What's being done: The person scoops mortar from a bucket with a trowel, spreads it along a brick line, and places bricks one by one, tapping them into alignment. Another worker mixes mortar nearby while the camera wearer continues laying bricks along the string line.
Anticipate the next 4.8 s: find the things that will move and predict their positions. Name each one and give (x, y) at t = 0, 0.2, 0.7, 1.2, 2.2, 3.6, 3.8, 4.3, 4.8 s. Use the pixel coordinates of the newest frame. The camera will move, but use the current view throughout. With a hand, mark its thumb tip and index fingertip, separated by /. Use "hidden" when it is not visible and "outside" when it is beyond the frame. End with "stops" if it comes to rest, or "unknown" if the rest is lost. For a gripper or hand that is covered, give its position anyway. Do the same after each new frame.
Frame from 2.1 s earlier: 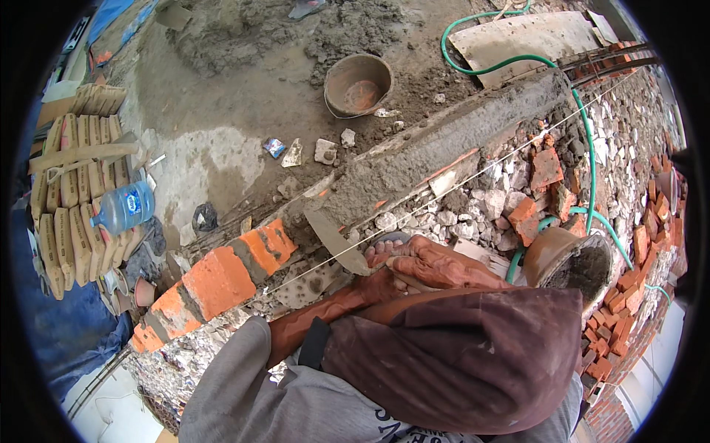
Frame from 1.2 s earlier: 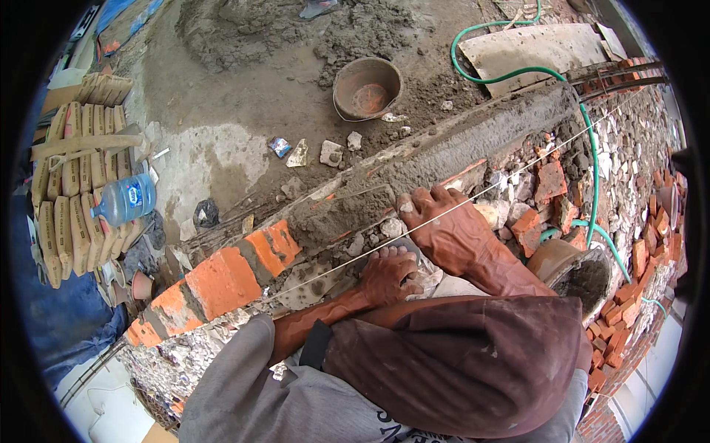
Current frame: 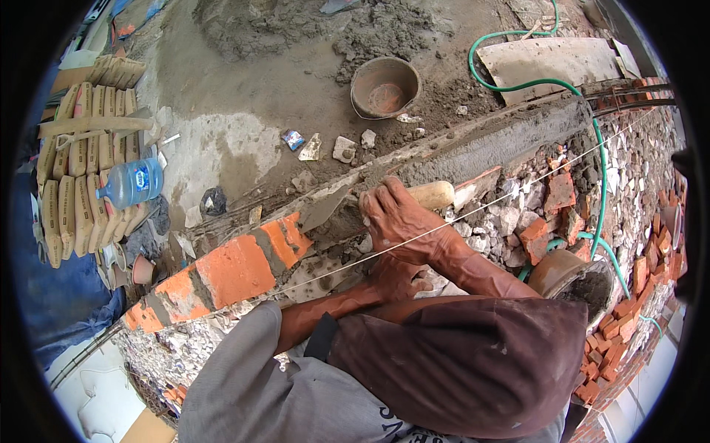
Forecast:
wooden-handled trowel: (335, 203) (343, 200) (587, 315) (571, 316) (499, 244) (450, 234) (402, 229) (386, 183) (486, 160)
bucket of mortar: (575, 280) (575, 280) (575, 280) (581, 317) (576, 294) stops
left hand: (428, 286)/(423, 270) (427, 285)/(417, 271) (497, 263)/(488, 236) (579, 288)/(582, 268) (424, 282)/(434, 272) (438, 297)/(433, 274) (433, 295)/(428, 276) (433, 293)/(426, 274) (439, 294)/(439, 271)
right hand: (382, 225)/(369, 196) (403, 213)/(397, 190) (602, 356)/(602, 361) (554, 353)/(560, 349) (540, 276)/(540, 275) (482, 281)/(476, 260) (455, 282)/(446, 259) (412, 203)/(418, 182) (525, 208)/(524, 180)

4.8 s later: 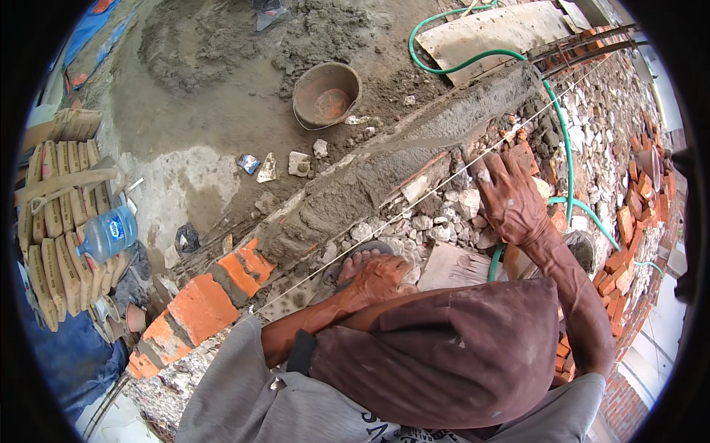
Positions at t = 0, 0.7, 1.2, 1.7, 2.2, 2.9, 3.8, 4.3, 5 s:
wooden-handled trowel: (427, 150) (399, 170) (359, 217) (495, 116) (333, 207) (368, 206) (548, 102) (588, 168) (612, 385)
left hand: (413, 291)/(408, 268) (411, 291)/(405, 269) (406, 288)/(400, 270) (410, 285)/(402, 268) (402, 284)/(394, 267) (403, 284)/(398, 268) (398, 282)/(388, 268) (394, 273)/(388, 258) (395, 204)/(393, 192)
right hand: (478, 190)/(471, 162) (454, 204)/(447, 184) (416, 261)/(408, 234) (529, 169)/(537, 157) (379, 243)/(374, 213) (428, 244)/(427, 233) (558, 123)/(561, 135) (602, 217)/(609, 224) (593, 379)/(588, 390)

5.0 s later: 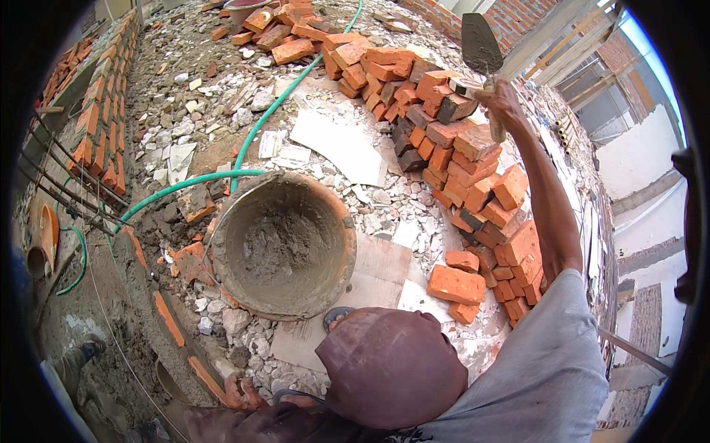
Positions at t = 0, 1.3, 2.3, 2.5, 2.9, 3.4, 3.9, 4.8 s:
wooden-handled trowel: (483, 55) (435, 195) (188, 274) (236, 210) (275, 192) (242, 201) (174, 187) (221, 150)
orange half brick: (463, 260) (431, 234) (154, 305) (129, 281) (234, 212) stops
small mortar-stained brick piece: hidden hidden hidden (200, 201) (200, 201) (200, 201) (160, 205) (115, 242)
left hand: (246, 378)/(239, 373) (223, 334)/(222, 334) (162, 316)/(152, 301) (144, 282)/(124, 276) (192, 224)/(169, 228) (201, 213)/(188, 195) (169, 204)/(124, 198) (125, 241)/(107, 263)
right hand: (470, 92)/(486, 96) (454, 230)/(451, 218) (229, 323)/(223, 300) (263, 263)/(265, 243) (296, 244)/(299, 232) (285, 243)/(284, 225) (251, 214)/(230, 189) (264, 198)/(267, 171)

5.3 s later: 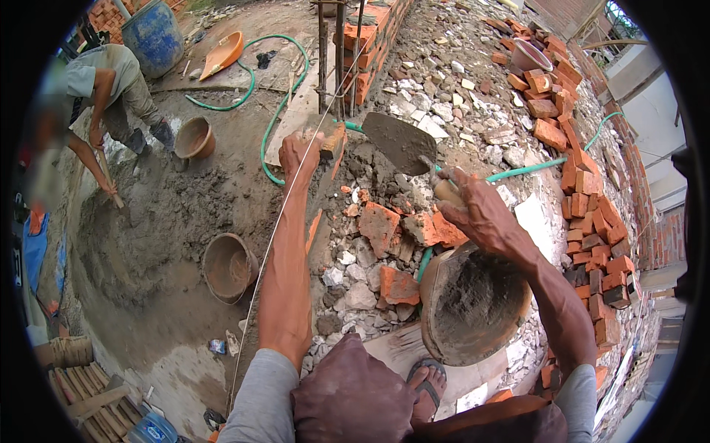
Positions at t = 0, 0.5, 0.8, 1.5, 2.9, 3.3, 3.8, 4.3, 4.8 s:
wooden-handled trowel: (405, 147) (356, 123) (387, 107) (645, 300) (475, 189) (481, 217) (439, 234) (374, 217) (330, 187)
weathered red brick: hidden hidden hidden hidden (362, 236) (277, 194) (304, 184) stops
left hand: (324, 138)/(307, 147) (320, 130)/(301, 128) (339, 141)/(314, 132) (382, 177)/(383, 150) (360, 269)/(327, 225) (277, 195)/(271, 184) (313, 202)/(286, 181) (303, 201)/(284, 189) (305, 207)/(287, 190)
right hand: (445, 207)/(451, 185) (404, 168)/(407, 161) (439, 160)/(444, 157) (607, 307)/(613, 318) (466, 253)/(459, 251) (475, 287)/(474, 281) (440, 307)/(444, 303) (400, 293)/(406, 267) (378, 266)/(372, 236)

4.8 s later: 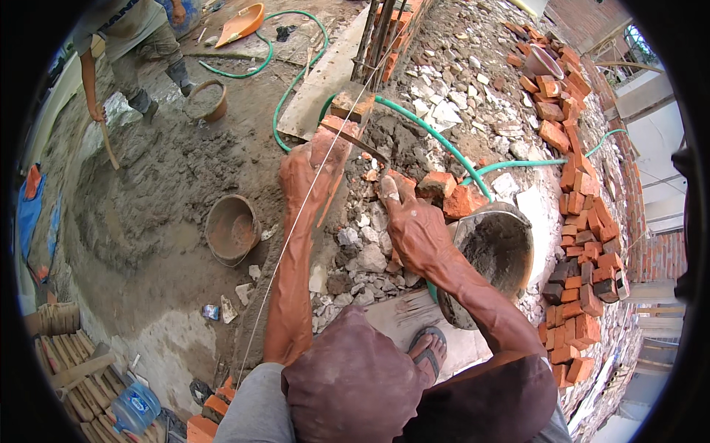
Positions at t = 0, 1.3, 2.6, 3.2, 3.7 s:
wooden-handled trowel: (361, 146) (599, 356) (449, 259) (408, 257) (367, 229)
orange brick: hidden (557, 353) (259, 222) (296, 217) (298, 219)
left hand: (328, 166)/(312, 149) (294, 154)/(277, 143) (262, 223)/(258, 205) (302, 236)/(283, 215) (303, 254)/(269, 214)
right hand: (398, 224)/(394, 196) (577, 356)/(575, 367) (434, 321)/(444, 305) (411, 324)/(420, 313) (398, 300)/(402, 268)

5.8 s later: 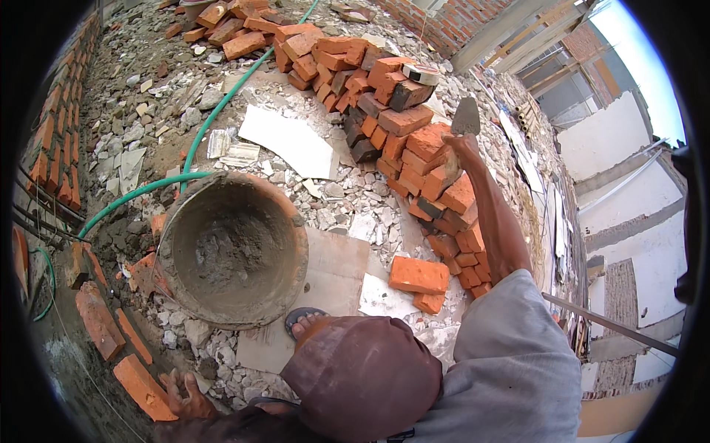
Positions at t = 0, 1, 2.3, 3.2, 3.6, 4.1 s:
wooden-handled trowel: (465, 122) (437, 81) (189, 326) (183, 356) (178, 383) (187, 410)
red-orange brick: (430, 141) (392, 151) outside (201, 434) outside (210, 440)
left hand: (184, 375)/(172, 372) (178, 369)/(173, 345) outside/(192, 438) (225, 431)/outside (212, 435)/outside outside
right hand: (443, 134)/(453, 144) (405, 152)/(412, 137) (246, 342)/(244, 330) (240, 347)/(225, 341) (219, 355)/(183, 366) (212, 371)/(185, 388)

